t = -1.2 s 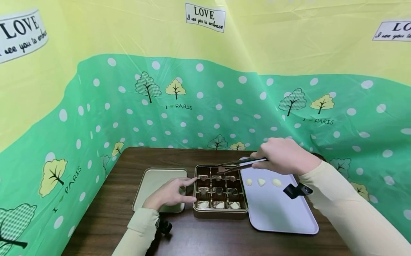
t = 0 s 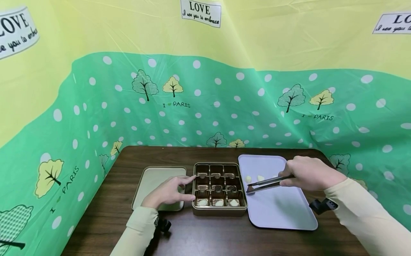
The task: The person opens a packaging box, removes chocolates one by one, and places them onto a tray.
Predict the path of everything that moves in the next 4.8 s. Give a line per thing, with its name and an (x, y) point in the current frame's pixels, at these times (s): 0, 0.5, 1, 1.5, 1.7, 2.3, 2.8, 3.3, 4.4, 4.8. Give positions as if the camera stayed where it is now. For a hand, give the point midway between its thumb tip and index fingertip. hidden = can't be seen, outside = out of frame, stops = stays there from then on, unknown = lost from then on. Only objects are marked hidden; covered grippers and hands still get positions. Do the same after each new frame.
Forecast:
black tongs: (271, 183) (271, 184) (272, 174) (256, 169) (249, 169) (235, 174) (234, 177) stops
right hand: (287, 185) (287, 186) (288, 176) (272, 170) (265, 169) (251, 173) (249, 175) (246, 177) (248, 179) (253, 179)

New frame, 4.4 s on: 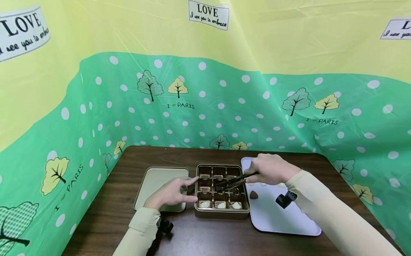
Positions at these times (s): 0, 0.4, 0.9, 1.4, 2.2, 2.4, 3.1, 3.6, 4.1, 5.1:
black tongs: (236, 181) (239, 180) (247, 172) (268, 172) (289, 188) (288, 188) (287, 180) (268, 175) (256, 179) (251, 181)
dark square chocolate: (220, 189) (220, 188) (225, 178) (243, 175) (267, 193) stops
right hand: (252, 181) (256, 181) (266, 174) (288, 174) (308, 190) (308, 190) (306, 183) (285, 176) (272, 178) (265, 182)

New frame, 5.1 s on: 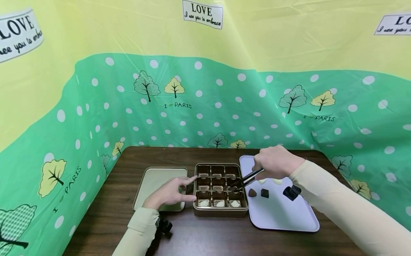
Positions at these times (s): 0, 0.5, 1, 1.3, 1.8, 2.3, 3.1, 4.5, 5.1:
black tongs: (249, 178) (249, 179) (250, 176) (252, 173) (264, 167) (281, 170) (301, 186) (294, 178) (270, 176)
dark oval chocolate: (234, 188) (234, 188) (233, 186) (233, 182) (242, 174) (258, 176) (279, 192) stops
right hand: (263, 180) (264, 182) (266, 176) (269, 172) (282, 167) (301, 172) (324, 187) (311, 180) (287, 177)

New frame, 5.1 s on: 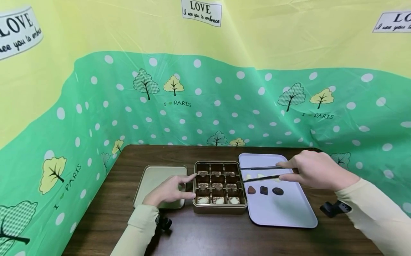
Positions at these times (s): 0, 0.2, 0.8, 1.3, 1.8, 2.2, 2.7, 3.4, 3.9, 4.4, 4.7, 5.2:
black tongs: (268, 174) (257, 175) (224, 186) (220, 187) (214, 188) (214, 187) (213, 187) (214, 187) (217, 183) (226, 174) (242, 166) (264, 168)
white oval chocolate: (204, 201) (204, 201) (204, 201) (204, 201) (204, 201) (204, 201) (202, 199) (203, 199) (202, 195) (208, 184) (220, 175) (241, 174)
right hand: (285, 174) (275, 175) (243, 183) (234, 183) (234, 187) (236, 186) (235, 185) (234, 186) (233, 182) (245, 172) (259, 166) (285, 167)

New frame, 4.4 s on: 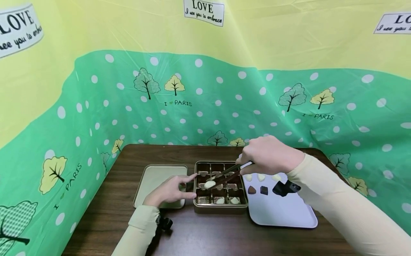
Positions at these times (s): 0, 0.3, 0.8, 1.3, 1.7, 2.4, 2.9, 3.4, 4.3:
black tongs: (228, 174) (244, 167) (266, 168) (277, 184) (277, 192) (276, 194) (280, 185) (266, 174) (238, 184)
white oval chocolate: (209, 184) (222, 176) (242, 174) (256, 190) (257, 200) (257, 204) stops
right hand: (247, 173) (261, 166) (286, 167) (297, 184) (296, 191) (294, 192) (297, 184) (283, 174) (257, 180)

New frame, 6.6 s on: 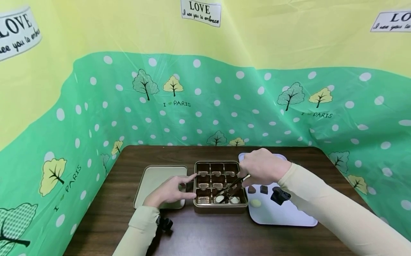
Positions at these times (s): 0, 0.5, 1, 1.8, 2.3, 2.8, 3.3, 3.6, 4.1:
black tongs: (234, 186) (234, 185) (240, 177) (273, 172) (289, 186) (291, 191) (293, 189) (284, 178) (261, 179)
white round chocolate: (220, 199) (218, 196) (219, 189) (251, 179) (268, 193) (270, 200) stops
right hand: (250, 185) (250, 182) (257, 177) (292, 172) (309, 187) (310, 192) (311, 188) (303, 179) (278, 179)

